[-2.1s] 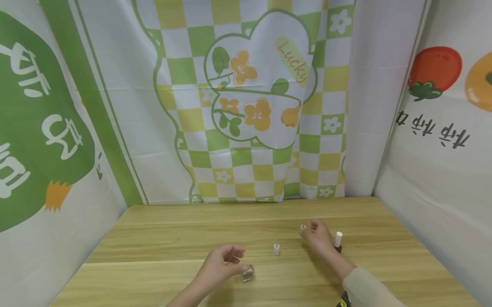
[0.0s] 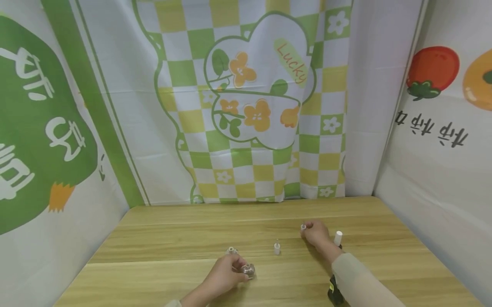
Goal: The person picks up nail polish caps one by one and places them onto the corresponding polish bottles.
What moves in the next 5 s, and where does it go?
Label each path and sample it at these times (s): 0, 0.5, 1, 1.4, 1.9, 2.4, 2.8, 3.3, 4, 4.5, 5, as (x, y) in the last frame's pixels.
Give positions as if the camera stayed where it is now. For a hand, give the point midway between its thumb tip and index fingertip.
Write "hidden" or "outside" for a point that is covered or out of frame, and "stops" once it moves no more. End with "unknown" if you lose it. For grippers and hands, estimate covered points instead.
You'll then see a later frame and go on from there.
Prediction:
clear glitter nail polish bottle: (248, 271) (247, 268) (246, 264) (247, 261) (250, 255) (257, 255) (262, 258) (262, 259) (262, 261) stops
white nail polish brush cap: (304, 228) (303, 227) (298, 223) (296, 219) (295, 218) (289, 228) (285, 239) (280, 249) (285, 255) stops
left hand: (241, 269) (240, 268) (240, 263) (240, 259) (244, 253) (250, 252) (255, 255) (256, 256) (256, 258) stops
right hand: (296, 229) (294, 228) (290, 222) (287, 219) (285, 218) (279, 229) (275, 239) (271, 251) (272, 255) stops

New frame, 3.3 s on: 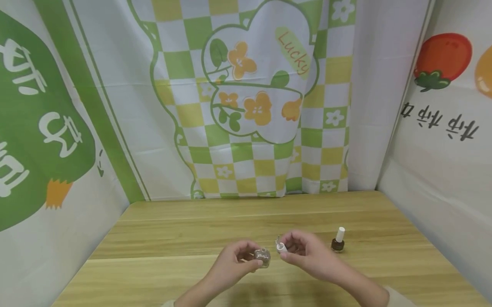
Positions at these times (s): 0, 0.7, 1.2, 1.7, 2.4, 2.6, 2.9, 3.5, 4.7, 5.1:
clear glitter nail polish bottle: (262, 258) (262, 259) (264, 261) (264, 262) (265, 264) stops
right hand: (272, 249) (273, 253) (273, 255) (273, 256) (270, 253) (270, 253) (269, 252) (267, 254) stops

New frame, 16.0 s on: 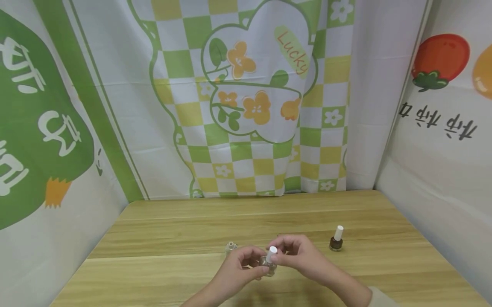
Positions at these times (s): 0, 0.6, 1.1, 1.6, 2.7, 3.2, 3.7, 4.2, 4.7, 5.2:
clear glitter nail polish bottle: (269, 267) (270, 268) (269, 267) (270, 268) (270, 268) (270, 264) (268, 257) (264, 249) (256, 240) (244, 230)
white nail polish brush cap: (272, 252) (273, 253) (272, 252) (273, 254) (273, 253) (272, 250) (272, 243) (267, 236) (258, 226) (245, 218)
left hand: (262, 261) (263, 261) (263, 260) (264, 262) (264, 260) (264, 257) (262, 252) (258, 245) (250, 235) (238, 226)
right hand: (262, 251) (265, 255) (264, 252) (262, 253) (263, 252) (263, 249) (262, 242) (257, 235) (248, 226) (236, 216)

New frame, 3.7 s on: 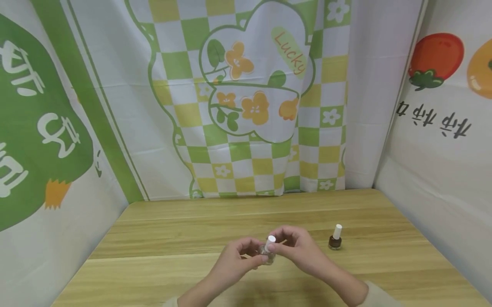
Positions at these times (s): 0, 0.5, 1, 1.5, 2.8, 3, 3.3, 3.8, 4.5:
clear glitter nail polish bottle: (267, 256) (263, 249) (255, 239) (243, 230) (231, 229) stops
white nail polish brush cap: (271, 242) (266, 235) (257, 226) (244, 217) (232, 218) (232, 218) (231, 218) (231, 220) (231, 222)
left hand: (261, 251) (257, 244) (249, 235) (237, 226) (225, 224) (225, 223) (225, 224) stops
right hand: (261, 241) (256, 234) (247, 225) (235, 216) (224, 215) (224, 216) (224, 216) (224, 218) (223, 220)

